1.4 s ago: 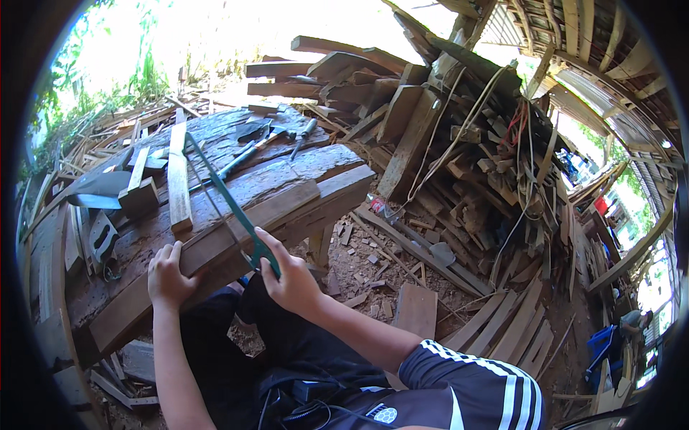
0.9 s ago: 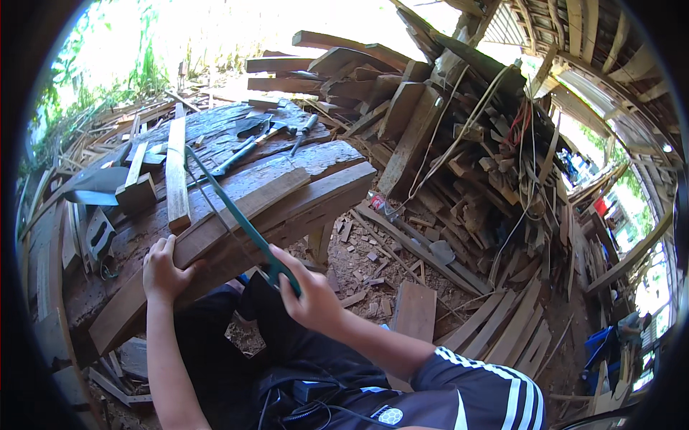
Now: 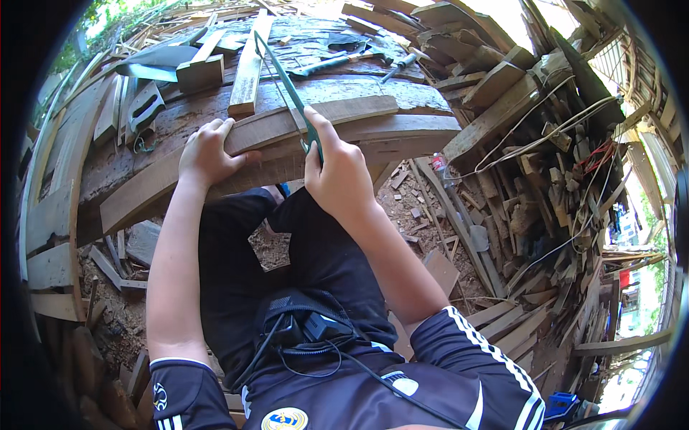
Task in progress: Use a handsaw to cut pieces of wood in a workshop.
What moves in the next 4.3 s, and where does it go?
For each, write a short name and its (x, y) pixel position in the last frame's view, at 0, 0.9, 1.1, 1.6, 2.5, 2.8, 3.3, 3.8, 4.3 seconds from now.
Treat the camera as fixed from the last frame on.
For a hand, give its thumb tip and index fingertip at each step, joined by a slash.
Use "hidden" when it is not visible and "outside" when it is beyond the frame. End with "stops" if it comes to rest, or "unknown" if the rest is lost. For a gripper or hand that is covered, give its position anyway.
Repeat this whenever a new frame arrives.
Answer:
green-framed hacksaw: (289, 88) (315, 136) (330, 152) (356, 153) (357, 151) (348, 155) (326, 131) (357, 145) (355, 162)
long brown wooden plank: (245, 137) (240, 137) (238, 135) (236, 142) (166, 167) (240, 137) stops
left hand: (258, 156)/(228, 122) (258, 153)/(230, 118) (255, 149)/(230, 114) (248, 150)/(229, 124) (248, 149)/(228, 126) (244, 152)/(225, 128) (254, 152)/(225, 116) (252, 149)/(218, 110) (251, 150)/(227, 112)
right hand: (314, 148)/(312, 109) (350, 206)/(348, 168) (367, 218)/(366, 181) (382, 216)/(385, 178) (366, 185)/(367, 146) (377, 211)/(375, 174) (339, 166)/(342, 126) (367, 170)/(361, 137) (368, 194)/(364, 156)

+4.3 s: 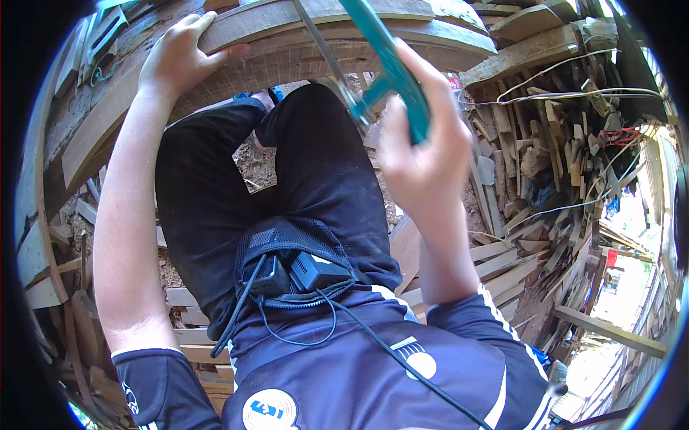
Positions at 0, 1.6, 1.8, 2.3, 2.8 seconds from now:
green-framed hacksaw: (388, 54) (387, 54) outside outside (447, 63)
long brown wooden plank: (228, 30) (236, 27) (247, 24) (242, 30) (235, 27)
right hand: (401, 100)/(402, 47) (409, 118)/(417, 63) (365, 47)/(370, 4) (349, 44)/outside (468, 190)/(486, 143)

